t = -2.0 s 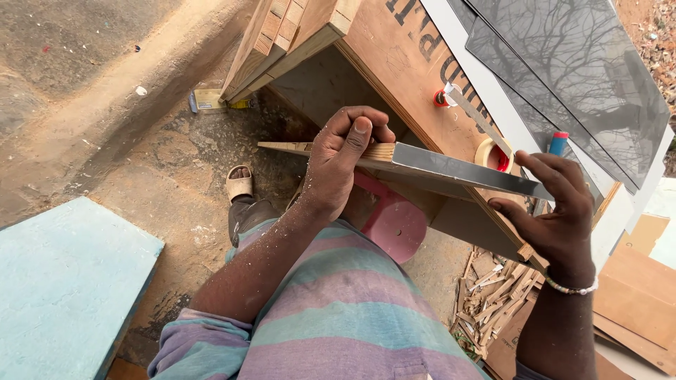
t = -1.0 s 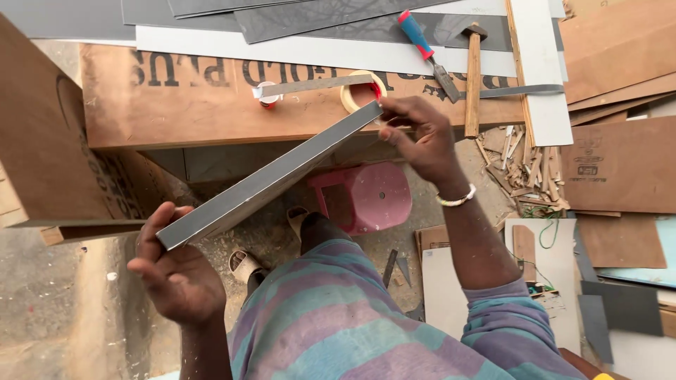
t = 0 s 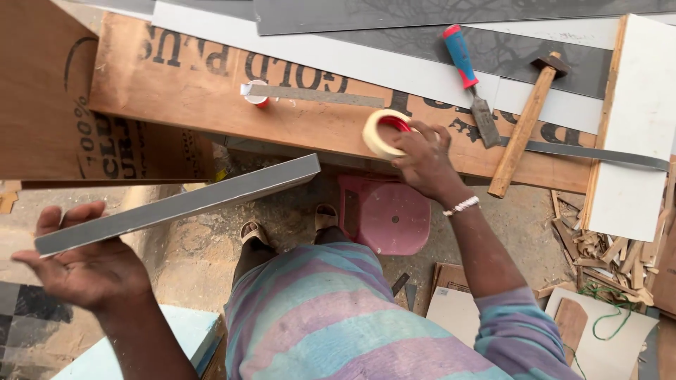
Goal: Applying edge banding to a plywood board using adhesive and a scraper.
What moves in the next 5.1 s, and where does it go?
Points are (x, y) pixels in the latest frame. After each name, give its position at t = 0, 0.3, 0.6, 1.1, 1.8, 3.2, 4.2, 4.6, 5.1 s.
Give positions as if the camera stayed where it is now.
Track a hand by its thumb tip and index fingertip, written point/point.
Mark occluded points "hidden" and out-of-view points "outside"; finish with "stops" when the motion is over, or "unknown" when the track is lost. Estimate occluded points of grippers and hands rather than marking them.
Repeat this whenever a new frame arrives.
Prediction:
plywood board with grey edge banding: (185, 207) (238, 187) (218, 194) (257, 170) (293, 156) (293, 149) stops
masking tape roll with red core: (388, 134) (399, 186) (311, 258) (350, 184) (387, 173) (44, 244) (101, 220) (124, 174) (135, 168)
left hand: (19, 258)/(58, 217) (77, 203)/(101, 204) (48, 203)/(103, 190) (84, 141)/(152, 118) (128, 111)/(195, 101) (37, 242)/(59, 186) (121, 108)/(108, 99) (176, 46)/(177, 44) (191, 74)/(179, 78)
right hand: (399, 163)/(397, 152) (416, 192)/(408, 178) (322, 257)/(338, 225) (325, 176)/(347, 165) (358, 170)/(369, 167) (62, 302)/(99, 246) (112, 209)/(126, 189) (140, 150)/(149, 153) (154, 134)/(167, 143)

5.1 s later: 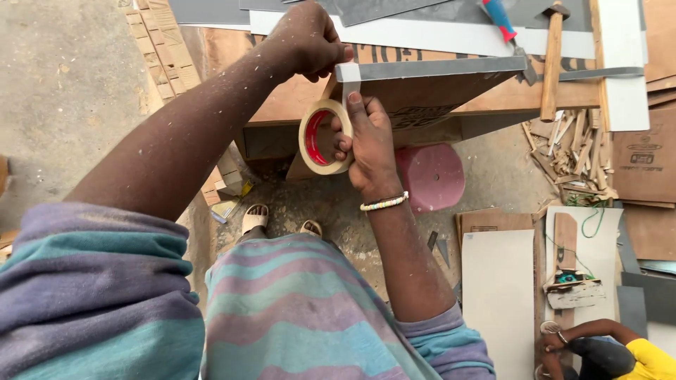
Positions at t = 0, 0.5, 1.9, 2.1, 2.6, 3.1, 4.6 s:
plywood board with grey edge banding: (412, 103) (412, 103) (405, 95) (393, 104) (392, 110) stops
masking tape roll with red core: (325, 137) (324, 135) (323, 138) (304, 151) (376, 216) (370, 226) (370, 152)
left hand: (351, 49)/(335, 58) (347, 56)/(330, 61) (348, 80)/(342, 63) (341, 77)/(339, 62) (353, 119)/(322, 68) (347, 128)/(319, 66) (395, 56)/(380, 51)
right hand: (357, 92)/(351, 106) (350, 86)/(343, 98) (342, 88)/(334, 91) (306, 121)/(306, 123) (390, 192)/(389, 194) (376, 214)/(379, 206) (401, 113)/(388, 121)

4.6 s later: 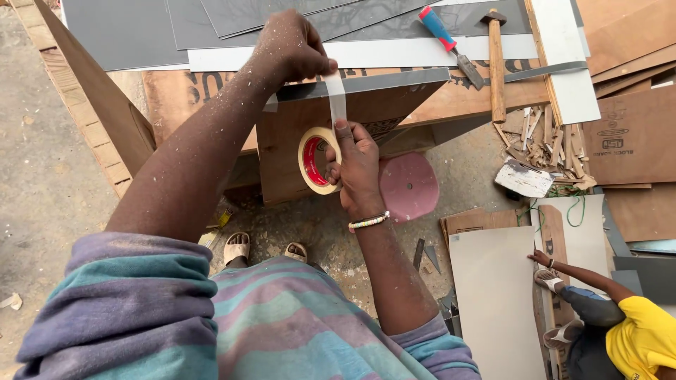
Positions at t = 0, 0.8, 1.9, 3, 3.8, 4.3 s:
masking tape roll with red core: (320, 160) (324, 154) (374, 221) (379, 152) (356, 171) (352, 204)
left hand: (334, 66)/(320, 63) (353, 84)/(321, 83) (328, 86)/(330, 67) (374, 186)/(373, 142) (344, 207)/(333, 180) (346, 214)/(324, 176)
right hand: (344, 119)/(335, 129) (339, 110)/(333, 119) (372, 207)/(376, 200) (364, 197)/(425, 133) (340, 225)/(388, 154) (347, 234)/(388, 170)

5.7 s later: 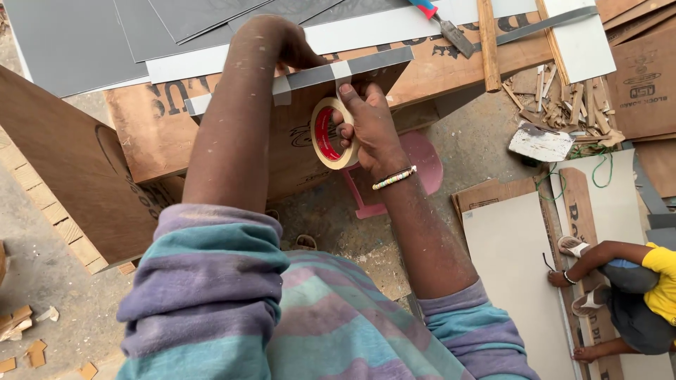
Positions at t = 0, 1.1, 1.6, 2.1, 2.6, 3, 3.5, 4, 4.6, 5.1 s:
plywood board with grey edge banding: (296, 127) (304, 130) (320, 125) (313, 128) (313, 128) (313, 128) (328, 118) (325, 128) (311, 137) (311, 137)
masking tape roll with red core: (335, 133) (334, 134) (394, 146) (381, 140) (381, 116) (384, 121) (385, 125) (376, 132) (388, 187) (384, 136)
left hand: (334, 72)/(306, 67) (351, 74)/(329, 65) (338, 87)/(336, 57) (389, 85)/(376, 84) (389, 18)/(371, 23) (382, 60)/(369, 63) (405, 73)/(374, 71) (398, 79)/(375, 66) (404, 85)/(373, 47) (390, 90)/(367, 68)
right hand: (344, 85)/(351, 95) (346, 80)/(339, 85) (382, 143)/(401, 114) (409, 125)/(423, 85) (401, 73)/(396, 78) (397, 71)/(396, 81) (396, 73)/(394, 81) (388, 83)/(384, 87) (386, 176)/(393, 160) (389, 138)/(435, 99)

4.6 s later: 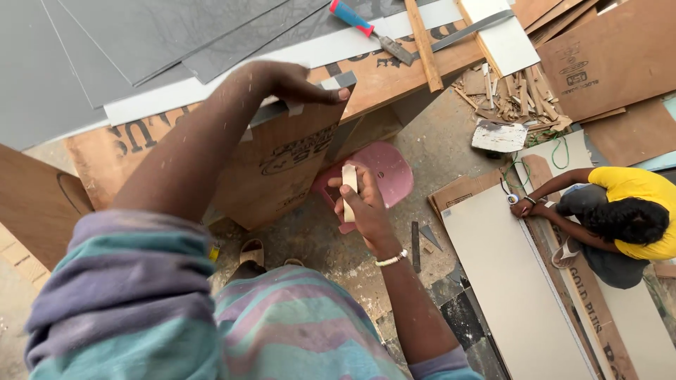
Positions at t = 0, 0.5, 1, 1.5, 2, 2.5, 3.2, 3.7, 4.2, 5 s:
plywood board with grey edge banding: (272, 158) (272, 158) (272, 158) (272, 158) (272, 158) (272, 158) (267, 171) (267, 164) (256, 161) (240, 146)
masking tape roll with red core: (350, 192) (331, 144) (336, 136) (334, 144) (328, 151) (326, 156) (328, 162) (320, 160) (339, 141) (365, 115)
left hand: (340, 98)/(307, 73) (324, 101)/(304, 90) (336, 110)/(323, 98) (319, 42)/(308, 48) (313, 58)/(303, 66) (316, 99)/(307, 102) (338, 110)/(315, 105) (340, 104)/(318, 94) (346, 107)/(325, 87) (328, 108)/(315, 97)
right hand: (344, 182)/(349, 168) (334, 142)/(369, 104) (343, 129)/(373, 86) (348, 106)/(343, 106) (340, 109)/(336, 112) (331, 110)/(332, 119) (336, 115)/(330, 120) (325, 154)/(330, 148) (374, 329)/(388, 323) (358, 137)/(359, 107)

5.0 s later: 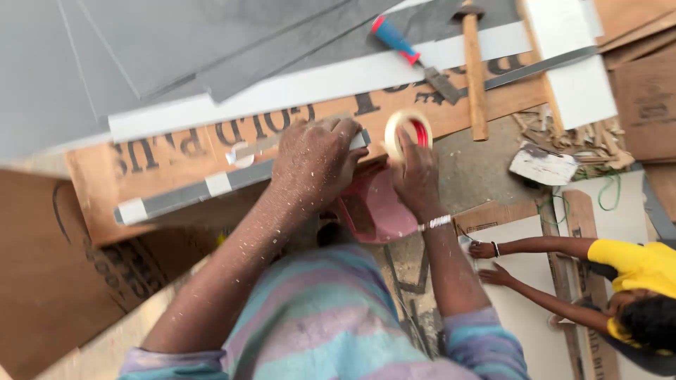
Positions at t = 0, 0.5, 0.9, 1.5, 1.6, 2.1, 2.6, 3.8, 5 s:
plywood board with grey edge banding: (245, 192) (237, 190) (236, 196) (258, 217) (254, 224) (212, 238) (200, 231) (235, 205) (263, 212)
masking tape roll with red core: (409, 135) (391, 108) (388, 112) (392, 109) (398, 104) (362, 128) stops
left hand: (362, 150)/(350, 131) (336, 162)/(330, 138) (322, 170)/(320, 146) (145, 244)/(69, 268) (145, 233)/(91, 240) (163, 244)/(127, 229) (191, 250)/(163, 223) (221, 197)/(222, 198) (217, 205)/(215, 201)
right hand: (393, 159)/(404, 126) (385, 141)/(380, 119) (383, 142)/(379, 121) (390, 139)/(386, 118) (397, 133)/(395, 109) (419, 116)/(453, 79) (231, 231)/(226, 200) (258, 192)/(285, 188) (310, 182)/(327, 175)

